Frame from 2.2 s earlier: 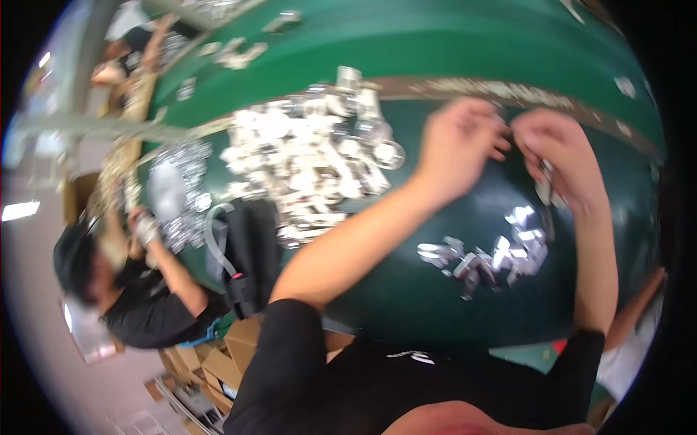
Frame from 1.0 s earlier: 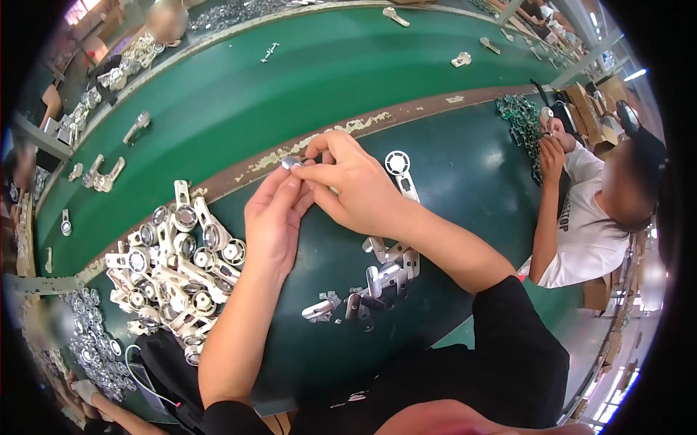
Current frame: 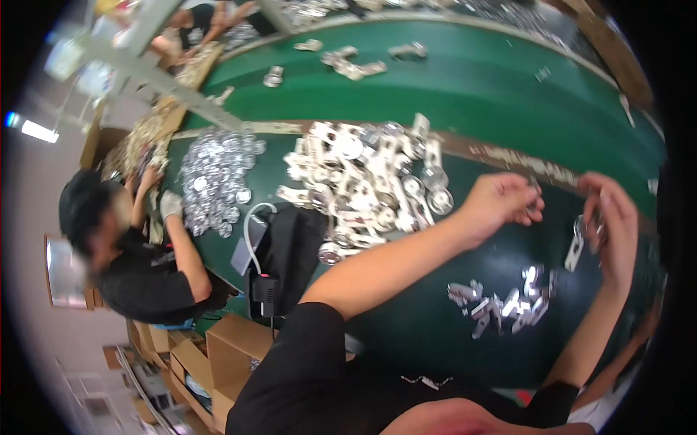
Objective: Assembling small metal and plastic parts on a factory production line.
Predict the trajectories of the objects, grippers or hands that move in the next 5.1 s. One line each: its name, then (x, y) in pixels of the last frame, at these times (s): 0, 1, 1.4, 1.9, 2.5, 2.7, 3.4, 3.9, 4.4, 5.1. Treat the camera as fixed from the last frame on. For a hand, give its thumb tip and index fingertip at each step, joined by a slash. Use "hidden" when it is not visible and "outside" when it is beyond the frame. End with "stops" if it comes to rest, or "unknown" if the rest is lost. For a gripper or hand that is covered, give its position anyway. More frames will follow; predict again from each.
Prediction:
white plastic fan housing: (577, 241) (593, 201) (568, 193) (550, 190) (541, 187) (550, 184) (548, 185) (586, 127) (611, 140) (611, 140)
oblong silver cover plate: (534, 187) (536, 200) (535, 198) (536, 203) hidden hidden hidden hidden hidden hidden
white plastic fan housing: hidden hidden hidden hidden (538, 54) (538, 54) (538, 54) (538, 54) (563, 45) (533, 118)
white fan housing with chrome ring: (407, 51) (407, 51) (407, 51) (407, 51) (407, 51) (407, 51) (407, 51) (407, 51) (407, 51) (547, 90)
right hand: (604, 186)/(589, 174) (590, 171)/(580, 157) (565, 174)/(552, 156) (536, 172)/(540, 168) (535, 188)/(537, 170) (537, 186)/(545, 168) (538, 185)/(545, 168) (580, 128)/(602, 128) (552, 57)/(569, 53) (567, 94)/(562, 79)

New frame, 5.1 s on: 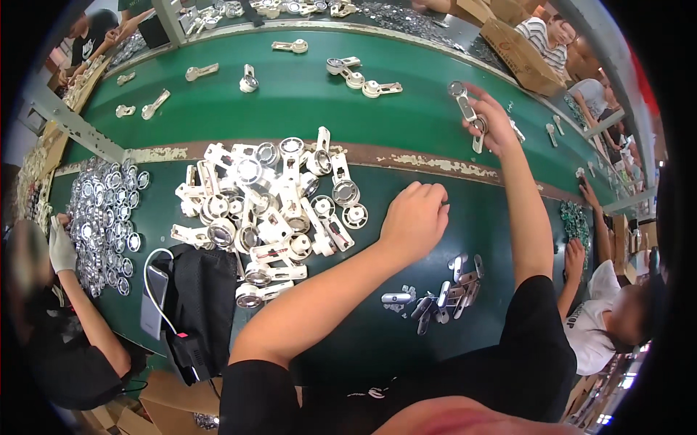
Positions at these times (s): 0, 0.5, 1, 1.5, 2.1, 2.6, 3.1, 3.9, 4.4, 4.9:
bunch of white fan housings: (360, 78) (360, 78) (339, 65) (356, 86) (336, 92) (234, 210) (230, 217) hidden hidden hidden
white fan housing with chrome ring: (248, 78) (248, 78) (248, 78) (248, 78) (248, 78) (248, 78) (248, 78) (332, 85) (312, 61) hidden
white plastic fan housing: (202, 72) (202, 72) (202, 72) (202, 72) (202, 72) (202, 72) (202, 72) (202, 72) (202, 72) (229, 60)
left hand: (444, 207)/(440, 202) (446, 208)/(442, 203) (450, 210)/(447, 203) (454, 206)/(449, 198) (449, 208)/(446, 201) (454, 210)/(445, 195) (447, 214)/(438, 208) (446, 213)/(446, 203) (449, 208)/(446, 202) (458, 205)/(456, 185)
right hand: (469, 99)/(462, 86) (358, 89)/(391, 52) (343, 70)/(358, 59) (370, 83)/(370, 69) (356, 89)/(351, 79) (262, 202)/(236, 196) (260, 228)/(224, 210) (338, 97)/(341, 81) (315, 72)/(319, 53) (260, 60)/(274, 52)

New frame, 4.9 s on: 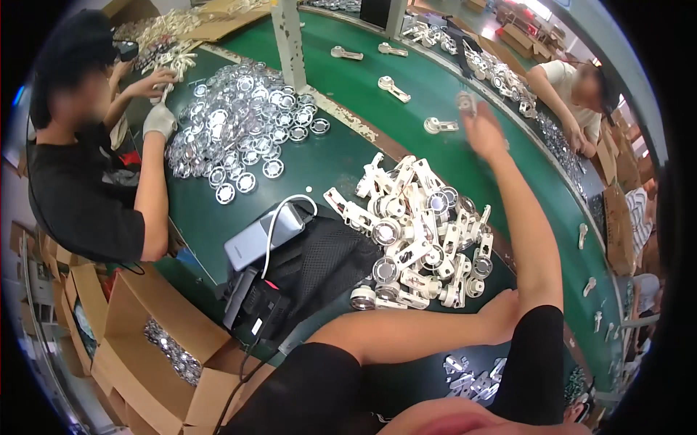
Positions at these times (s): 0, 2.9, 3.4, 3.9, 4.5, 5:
white plastic fan housing: (466, 104) hidden (543, 336) stops
oblong silver cover plate: hidden (502, 363) (502, 363) (490, 365) (502, 361) (493, 351)
left hand: (528, 324)/(534, 309) (451, 355)/(460, 351) (489, 337)/(495, 331) (510, 333)/(511, 328) (511, 322)/(513, 316) (497, 333)/(500, 327)
right hand: (464, 113)/(475, 114) (570, 329)/(558, 346) (531, 359)/(537, 350) (500, 371)/(503, 365) (508, 373)/(512, 368) (497, 361)/(502, 356)

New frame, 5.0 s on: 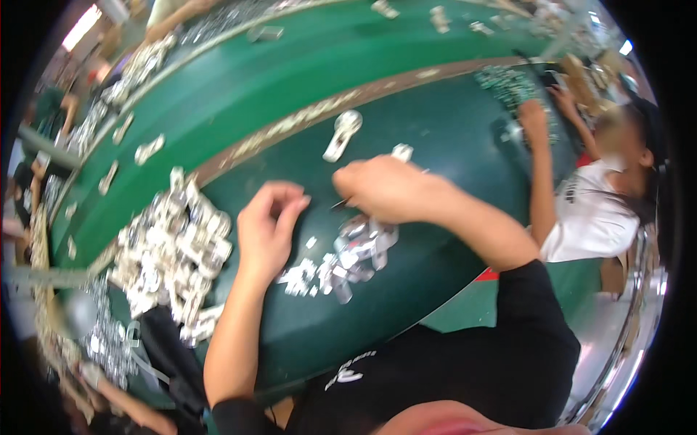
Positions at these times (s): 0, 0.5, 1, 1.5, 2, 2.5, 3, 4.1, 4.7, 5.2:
white plastic fan housing: (342, 135) (342, 135) (342, 135) (343, 140) (351, 93) (345, 125) (312, 163) (305, 155) (374, 48) hidden
oblong silver cover plate: (341, 202) (312, 168) (314, 169) (307, 179) (310, 179) (308, 172) (314, 178) hidden hidden hidden
white fan housing with chrome ring: (265, 34) (265, 34) (265, 34) (265, 34) (265, 34) (265, 34) (265, 34) (265, 34) (265, 34) (266, 61)
white fan housing with chrome ring: (402, 153) hidden hidden hidden (381, 120) (381, 122) hidden hidden hidden (314, 57)
left hand: (303, 201)/(297, 195) (309, 177)/(304, 172) (309, 178)/(308, 168) (304, 174)/(311, 161) (304, 176)/(315, 162) (292, 170)/(313, 155) (298, 174)/(321, 160) (312, 174)/(305, 179) (314, 167)/(298, 156) (308, 177)/(301, 170)
right hand: (358, 201)/(355, 192) (309, 160)/(304, 153) (322, 147)/(315, 131) (355, 147)/(342, 123) (348, 108)/(336, 82) (343, 106)/(316, 90) (304, 145)/(292, 137) (301, 160)/(289, 144) (350, 30)/(354, 15) (278, 29)/(271, 37)

